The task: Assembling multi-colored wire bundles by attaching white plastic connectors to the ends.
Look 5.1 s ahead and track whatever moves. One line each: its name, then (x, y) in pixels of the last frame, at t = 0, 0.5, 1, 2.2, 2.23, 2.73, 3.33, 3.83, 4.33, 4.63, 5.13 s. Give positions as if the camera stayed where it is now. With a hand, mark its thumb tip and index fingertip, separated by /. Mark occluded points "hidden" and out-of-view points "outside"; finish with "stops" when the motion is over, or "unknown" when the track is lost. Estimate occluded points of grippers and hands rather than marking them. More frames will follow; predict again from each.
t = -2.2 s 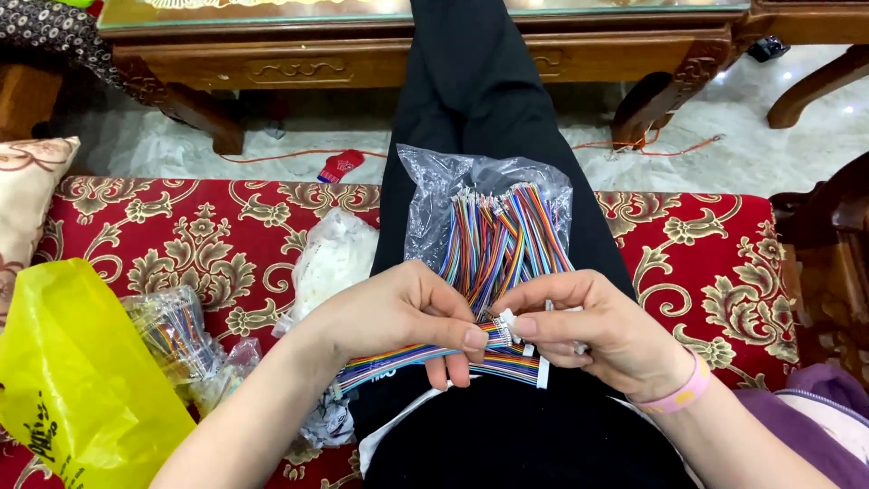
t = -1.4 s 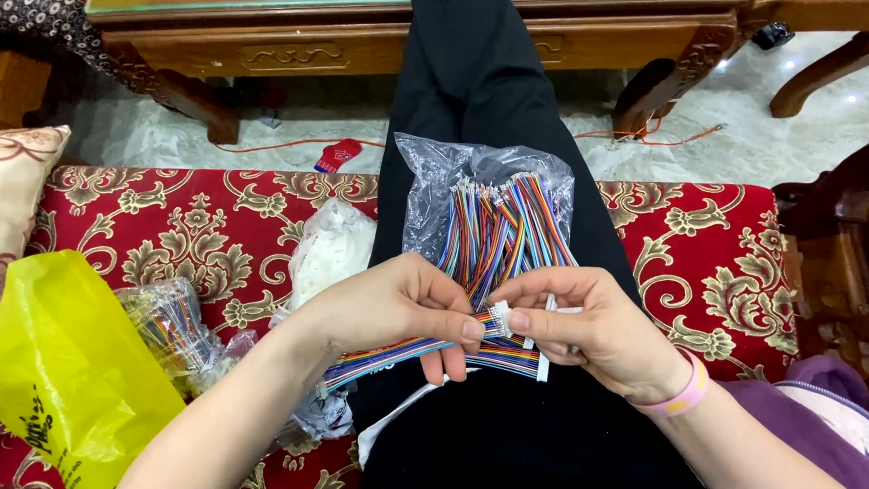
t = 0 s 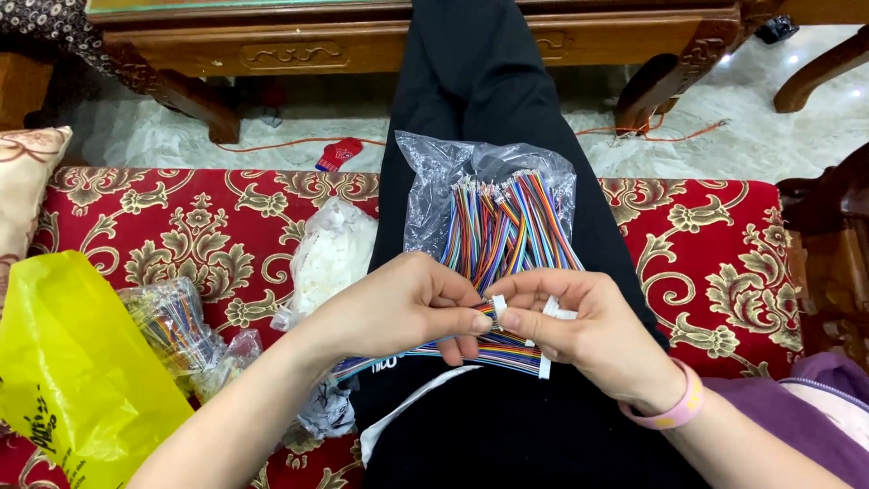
rainbow ribbon wire bundle: (411, 345) (479, 318) (474, 308) (487, 338) stops
rainbow ribbon wire bundle: hidden hidden hidden hidden hidden (554, 247) (557, 251) (567, 211) (503, 197) (482, 209) (469, 301)
white plastic connector: (498, 311) (497, 317) (501, 304) (561, 353) stops
handful of white plastic connectors: (557, 310) (552, 316) (560, 306) hidden hidden (640, 289) (637, 297) (674, 306) (582, 295) (573, 302) (573, 302)
left hand: (489, 322)/(479, 344) (486, 319)/(458, 348) (487, 312)/(445, 333) (548, 332)/(568, 335) (555, 327)/(579, 331) unknown
right hand: (499, 316)/(486, 301) (494, 319)/(488, 312) (505, 305)/(495, 299) (592, 291)/(598, 297) (592, 292)/(597, 299) (576, 298)/(590, 294) (574, 303)/(583, 304) (627, 266)/(621, 275) (524, 281)/(544, 313) (515, 295)/(525, 317) (550, 240)/(516, 242)

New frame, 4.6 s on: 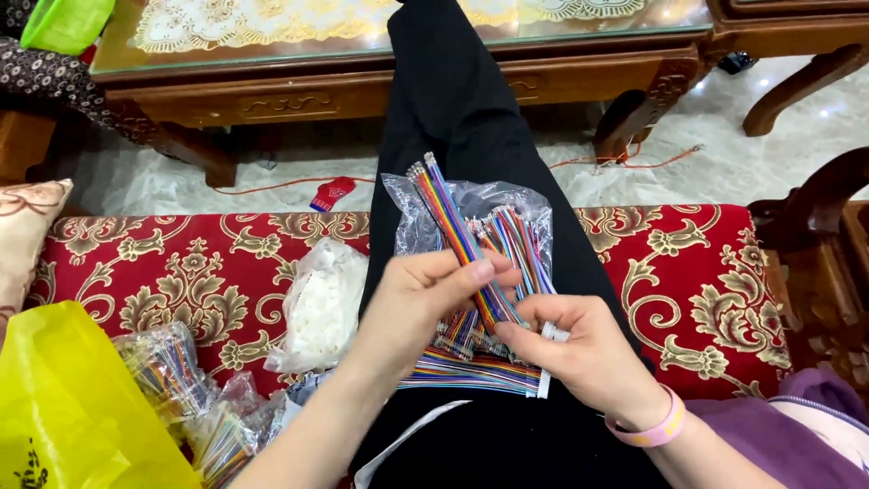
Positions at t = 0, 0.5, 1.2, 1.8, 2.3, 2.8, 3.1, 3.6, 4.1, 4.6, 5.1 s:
rainbow ribbon wire bundle: (463, 247) (452, 336) (459, 364) (459, 371) (457, 371) (414, 326) (418, 359) (423, 366) (415, 371) (413, 368) (420, 385)
white plastic connector: hidden hidden hidden hidden hidden hidden hidden (494, 317) (493, 335) (490, 333) (496, 354)
handful of white plastic connectors: (554, 331) (552, 332) (547, 333) (548, 335) (539, 320) (533, 307) (535, 316) (528, 336) (534, 341) (532, 341) (529, 347)
left hand: (490, 268)/(510, 270) (487, 287)/(488, 313) (500, 324)/(444, 356) (502, 334)/(502, 353) (501, 330)/(510, 341) (433, 272)/(454, 277) (462, 325)/(474, 335) (473, 343)/(482, 352) (468, 349)/(478, 359) (465, 340)/(474, 356) (478, 373)/(490, 381)
right hand: (499, 327)/(509, 348) (524, 275)/(495, 277) (499, 283)/(510, 324) (494, 290)/(515, 325) (490, 294)/(482, 307) (522, 272)/(491, 258) (516, 301)/(496, 287) (496, 329)/(465, 293) (489, 339)/(472, 320) (488, 347)/(479, 328) (487, 344)/(464, 316)

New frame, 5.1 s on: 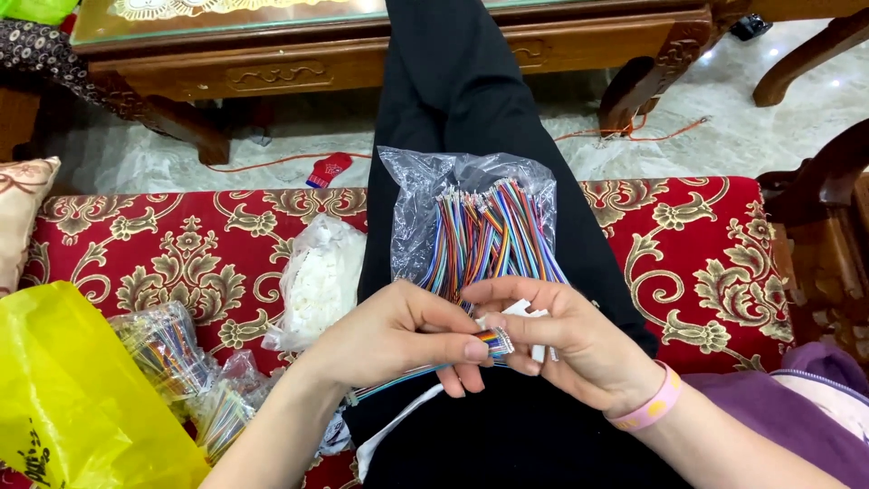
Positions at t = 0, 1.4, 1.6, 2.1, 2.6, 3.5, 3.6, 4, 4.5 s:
rainbow ribbon wire bundle: (421, 367) (409, 361) (407, 359) (407, 363) (406, 359) (474, 323) (474, 321) (476, 316) (486, 354)
white plastic connector: (500, 334) (496, 325) (493, 327) (495, 332) (488, 324) (494, 324) (496, 318) (495, 315) (570, 370)
handful of white plastic connectors: (534, 326) (551, 330) (550, 332) (549, 327) (540, 325) (538, 328) (541, 317) (540, 314) (640, 285)
left hand: (482, 354)/(494, 362) (478, 344)/(473, 362) (473, 341)/(471, 360) (478, 350)/(466, 368) (481, 340)/(461, 361) (481, 335)/(449, 366) (483, 332)/(453, 364) (483, 329)/(459, 343) (512, 361)/(525, 321)
right hand: (491, 323)/(466, 295) (505, 325)/(483, 311) (505, 330)/(480, 313) (506, 333)/(484, 318) (490, 331)/(484, 323) (492, 331)/(492, 319) (498, 326)/(492, 313) (499, 319)/(493, 312) (593, 279)/(588, 292)

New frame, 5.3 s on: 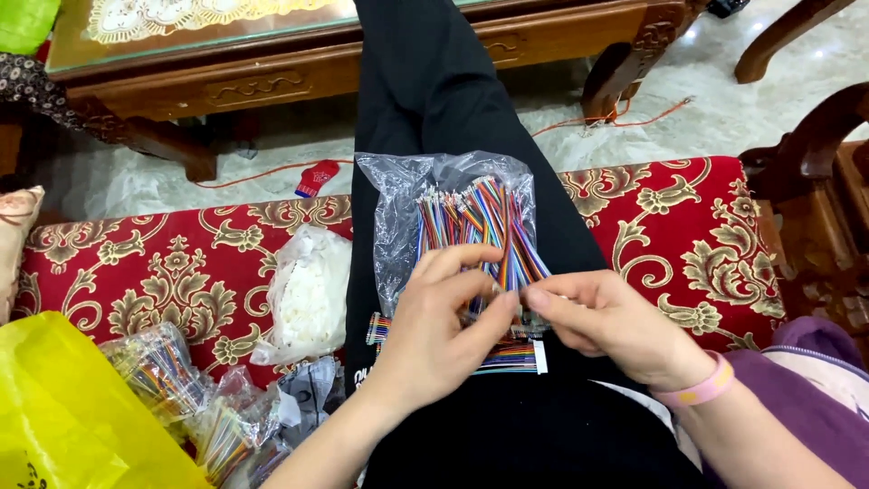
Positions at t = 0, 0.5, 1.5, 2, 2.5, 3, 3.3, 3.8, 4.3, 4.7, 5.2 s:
rainbow ribbon wire bundle: (513, 255) (496, 229) (538, 225) (458, 233) (427, 245) (432, 223) (437, 222) (432, 228) (411, 249) (440, 310) (457, 346)
handful of white plastic connectors: (578, 299) (552, 318) (612, 301) (566, 319) (549, 312) (543, 309) (539, 310) (535, 317) (534, 326) (561, 283) (555, 272)
left hand: (511, 297)/(493, 323) (482, 315)/(465, 351) (514, 253)/(532, 230) (501, 304)/(520, 264) (476, 273)/(491, 264) (482, 285)/(501, 274) (487, 285)/(502, 280) (467, 263)/(487, 261) (388, 215)/(419, 206) (446, 265)/(469, 280) (491, 317)/(499, 334)
right hand: (533, 297)/(540, 326) (492, 328)/(508, 344) (568, 266)/(600, 296) (517, 315)/(522, 348) (499, 302)/(526, 350) (495, 305)/(518, 347) (488, 307)/(524, 351) (480, 320)/(496, 344) (476, 331)/(479, 349) (503, 284)/(488, 266) (496, 274)/(486, 280)

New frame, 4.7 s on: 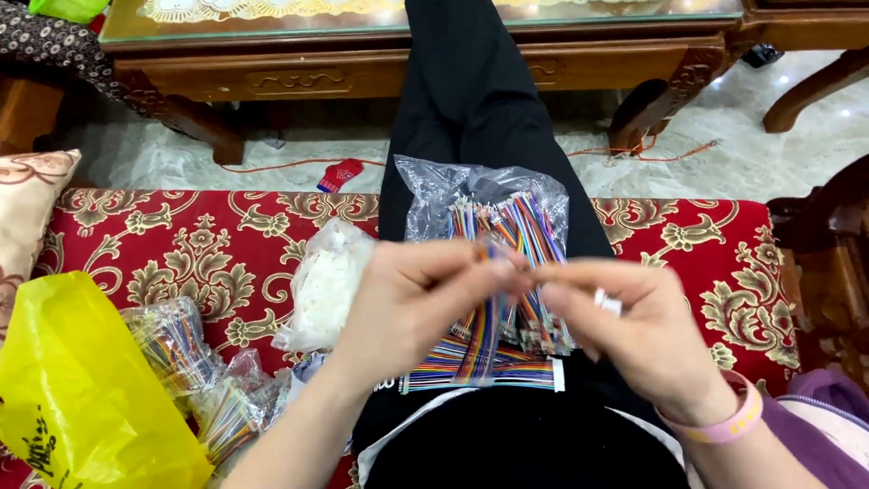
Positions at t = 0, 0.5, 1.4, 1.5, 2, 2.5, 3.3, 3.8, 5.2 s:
rainbow ribbon wire bundle: (487, 312) (501, 350) (502, 353) (502, 353) (503, 357) (503, 358) (506, 353) stops
handful of white plastic connectors: (607, 302) (604, 289) (591, 301) (589, 299) (598, 305) (597, 311) (610, 291) (613, 292) (606, 292)
left hand: (510, 268)/(526, 286) (542, 324)/(545, 343) (539, 319)/(529, 351) (540, 316)/(500, 353) (544, 316)/(503, 354) (538, 318)/(500, 355) (544, 324)/(553, 337) stops
right hand: (548, 296)/(533, 277) (546, 285)/(532, 289) (532, 304)/(536, 303) (531, 304)/(537, 299) (540, 301)/(542, 294) (538, 298)/(541, 302) (550, 278)/(537, 298) (547, 281)/(537, 299) (542, 288)/(514, 286)

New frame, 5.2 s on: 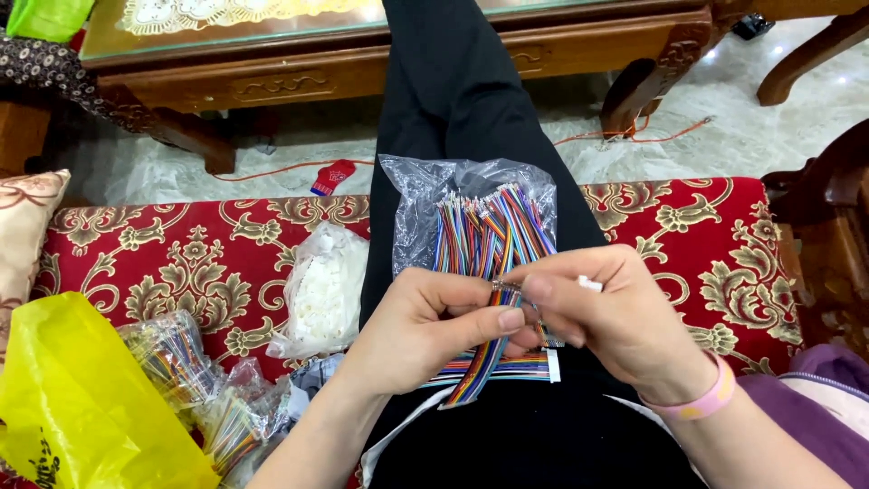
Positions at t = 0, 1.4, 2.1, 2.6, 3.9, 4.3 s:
rainbow ribbon wire bundle: (487, 346) (490, 285) (456, 335) (430, 380) (406, 357) (406, 358)
white plastic connector: hidden hidden (475, 297) (479, 319) (489, 319) (488, 321)
handful of white plastic connectors: (589, 284) hidden (532, 338) (531, 311) (544, 307) (546, 308)
left hand: (521, 319)/(530, 332) (498, 286)/(501, 295) (476, 334)/(488, 341) (486, 366)/(491, 376) (465, 342)/(466, 356) (467, 344)/(469, 352)

